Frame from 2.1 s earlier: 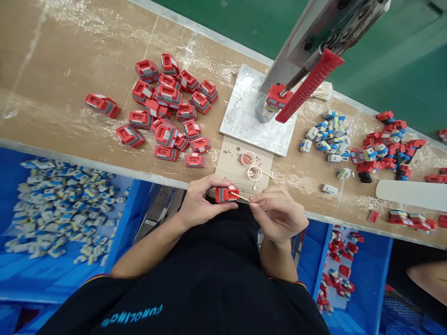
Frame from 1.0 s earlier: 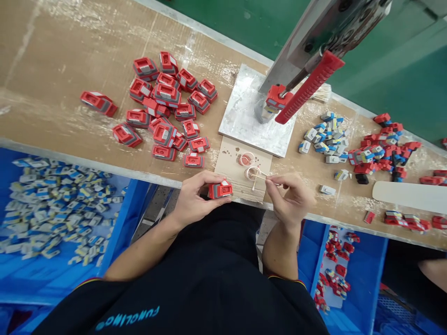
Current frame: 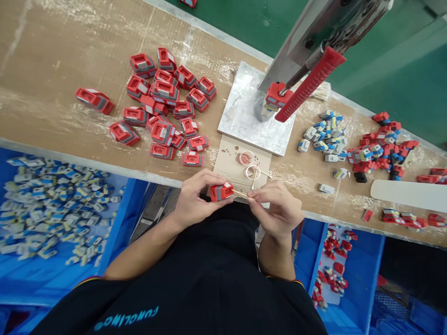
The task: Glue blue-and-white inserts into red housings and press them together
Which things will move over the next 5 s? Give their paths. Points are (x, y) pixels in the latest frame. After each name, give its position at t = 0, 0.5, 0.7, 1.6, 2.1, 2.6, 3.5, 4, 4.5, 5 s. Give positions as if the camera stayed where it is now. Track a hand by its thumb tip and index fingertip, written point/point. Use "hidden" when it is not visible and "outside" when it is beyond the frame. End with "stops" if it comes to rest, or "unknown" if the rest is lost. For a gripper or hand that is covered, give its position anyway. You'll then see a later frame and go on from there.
red housing with grey stripe: (221, 192) (223, 193) (222, 193) (216, 186) (201, 179) (226, 182) (233, 199) (224, 212) (214, 209) (192, 184)
thin wooden glue stick: (241, 194) (237, 199) (235, 199) (265, 182) (263, 173) stops
blue-and-white insert: hidden hidden hidden hidden hidden (282, 193) (253, 202) (234, 217) (224, 216) (177, 189)
assembled red, blue and white toy: (277, 97) (277, 97) (277, 97) (277, 97) (277, 97) (277, 97) (277, 97) (277, 97) (277, 97) (302, 86)
red press lever handle: (309, 85) (309, 85) (309, 85) (309, 85) (309, 85) (309, 85) (309, 85) (309, 85) (309, 85) (345, 93)
left hand: (234, 200)/(227, 186) (234, 201)/(229, 187) (233, 201)/(228, 188) (229, 197)/(218, 180) (214, 187)/(203, 169) (234, 195)/(230, 172) (233, 209)/(244, 181) (233, 220)/(251, 209) (229, 224)/(237, 201) (187, 192)/(185, 166)
right hand: (248, 194)/(251, 203) (245, 199)/(248, 208) (244, 198)/(247, 208) (270, 183)/(275, 189) (300, 153)/(305, 144) (280, 195)/(287, 188) (247, 215)/(251, 212) (236, 228)/(226, 221) (237, 228)/(243, 198) (301, 121)/(301, 101)

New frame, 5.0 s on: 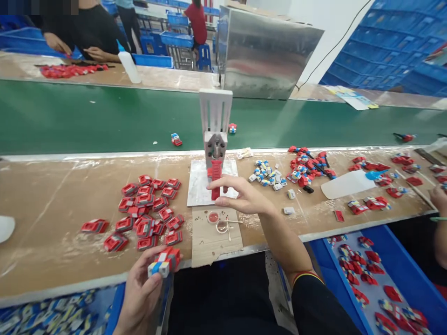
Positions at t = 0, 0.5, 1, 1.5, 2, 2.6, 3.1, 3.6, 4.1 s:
red housing with grey stripe: (169, 259) (169, 241) (161, 223) (171, 192) (203, 168) (214, 170) stops
blue-and-white insert: (158, 269) (165, 256) (164, 233) hidden hidden hidden hidden hidden hidden
assembled red, blue and white toy: (213, 172) (214, 169) (252, 135) (289, 150) stops
red press lever handle: (216, 180) (218, 90) (218, 90) (218, 90) (218, 90) (222, 117) (211, 179) (210, 179) (217, 172)
red housing with grey stripe: (170, 169) (170, 169) (170, 169) (228, 133) (226, 124) (242, 148) (237, 184) (236, 195) hidden
left hand: (163, 266)/(164, 247) (173, 259)/(165, 230) (165, 234)/(152, 224) (182, 199)/(168, 200) (212, 176)/(205, 165) (222, 179)/(215, 168) stops
right hand: (207, 195)/(205, 186) (209, 174)/(216, 164) (246, 140)/(251, 140) (228, 141)/(231, 138) (253, 111)/(246, 105) (215, 135)/(209, 124) (216, 191)/(206, 175) (217, 197)/(214, 187) (212, 192)/(209, 187)

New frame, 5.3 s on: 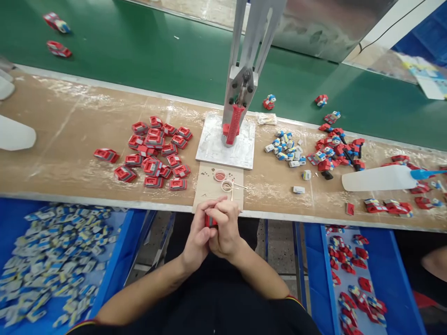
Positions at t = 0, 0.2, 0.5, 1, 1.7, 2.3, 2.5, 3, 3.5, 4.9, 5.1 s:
thin wooden glue stick: (238, 186) (238, 186) (237, 189) (226, 187) (230, 186) (210, 210) (209, 210) (208, 207) (211, 205) stops
red housing with grey stripe: (211, 221) (209, 211) (181, 202) (187, 196) (195, 204) (201, 212) (201, 212) (200, 213) (200, 213) (198, 209) (199, 209)
left hand: (207, 224)/(218, 204) (206, 206)/(210, 202) (183, 197)/(186, 189) (182, 196)/(194, 189) (207, 212)/(201, 198) (212, 218)/(210, 205) (212, 218)/(210, 204) (212, 218)/(211, 204) (211, 217)/(208, 205) (209, 211)/(205, 201) (208, 211)/(205, 202)
right hand: (208, 235)/(204, 204) (225, 229)/(223, 192) (236, 191)/(236, 184) (224, 184)/(219, 188) (228, 184)/(225, 187) (212, 205)/(211, 202) (209, 205)/(207, 202) (210, 202)/(206, 201) (214, 202)/(209, 202) stops

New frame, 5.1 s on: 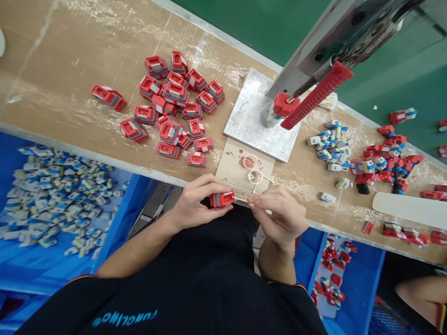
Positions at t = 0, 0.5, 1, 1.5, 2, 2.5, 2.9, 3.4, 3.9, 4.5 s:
thin wooden glue stick: (241, 198) (234, 207) (243, 199) (241, 203) (230, 210) (234, 207) (233, 207) (234, 206) (259, 180) (266, 178)
red housing with grey stripe: (222, 199) (223, 199) (223, 201) (222, 198) (222, 198) (223, 197) (223, 196) (221, 198) (212, 187) (210, 179)
left hand: (232, 203)/(232, 194) (232, 203)/(234, 196) (232, 204)/(233, 195) (233, 202)/(230, 195) (233, 199)/(226, 197) (233, 199)/(226, 197) (232, 199)/(227, 197) (229, 198)/(228, 195) (224, 190)/(220, 184) (217, 188)/(211, 172)
right hand: (251, 200)/(250, 207) (244, 208)/(243, 214) (253, 200)/(252, 206) (248, 205)/(246, 209) (239, 213)/(235, 217) (240, 211)/(238, 216) (239, 209)/(238, 216) (240, 207)/(239, 213) (269, 183)/(268, 187) (320, 149)/(318, 141)

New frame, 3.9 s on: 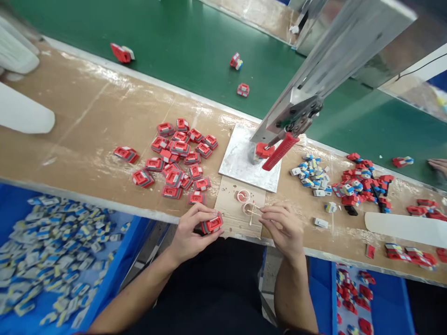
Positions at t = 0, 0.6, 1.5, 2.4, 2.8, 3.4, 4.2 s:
red housing with grey stripe: (264, 150) (264, 150) (264, 150) (264, 150) (265, 151) (309, 128) (360, 143)
blue-and-white insert: hidden hidden hidden (200, 218) (190, 217) (185, 203) hidden
red press lever handle: (280, 152) (280, 152) (280, 152) (369, 121) (397, 33) (397, 33) (296, 152)
red housing with grey stripe: (212, 224) (211, 217) (230, 232) (209, 216) (200, 210) (183, 190) (202, 160)
blue-and-white insert: hidden hidden (238, 232) (200, 218) (190, 217) (185, 203) (212, 171)
left hand: (222, 227)/(218, 221) (216, 225)/(210, 210) (240, 241)/(244, 215) (196, 216)/(202, 203) (188, 213)/(196, 194) (182, 204)/(176, 182) (214, 174)/(203, 155)
right hand: (262, 216)/(261, 220) (303, 178)/(300, 171) (242, 235)/(235, 224) unknown

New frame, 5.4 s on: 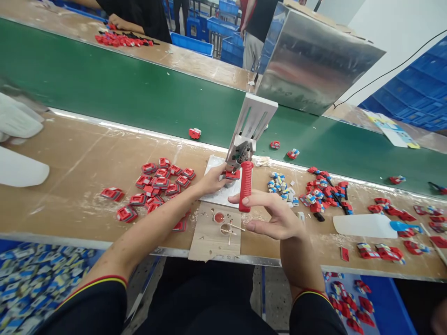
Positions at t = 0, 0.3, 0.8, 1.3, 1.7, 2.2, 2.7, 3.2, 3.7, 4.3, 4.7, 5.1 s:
thin wooden glue stick: (237, 227) (237, 227) (237, 227) (237, 227) (237, 227) (237, 228) (224, 229) (231, 225) (219, 223) (218, 223) (217, 224) (237, 223)
red press lever handle: (246, 186) (239, 185) (236, 183) (236, 177) stops
red housing with grey stripe: (275, 145) (275, 145) (275, 145) (282, 159) (289, 171) (195, 251) (183, 241) (196, 217) (201, 216) stops
left hand: (233, 180)/(233, 174) (233, 180)/(233, 173) (232, 181)/(229, 175) (231, 181)/(228, 178) (203, 215)/(204, 202) (191, 245)/(202, 238) (201, 254)/(201, 233) (211, 232)/(214, 212) (210, 237)/(215, 217) (211, 238)/(215, 219) (210, 239)/(214, 217) (208, 237)/(210, 219)
right hand: (244, 228)/(238, 206) (244, 225)/(236, 207) (221, 211)/(221, 202) (281, 137)/(285, 134) (278, 175)/(281, 167) (236, 237)/(235, 229) (222, 230)/(219, 233) (230, 221)/(231, 224) (222, 218)/(225, 217) (220, 219)/(223, 218) (220, 222)/(220, 223) (236, 220)/(238, 223)

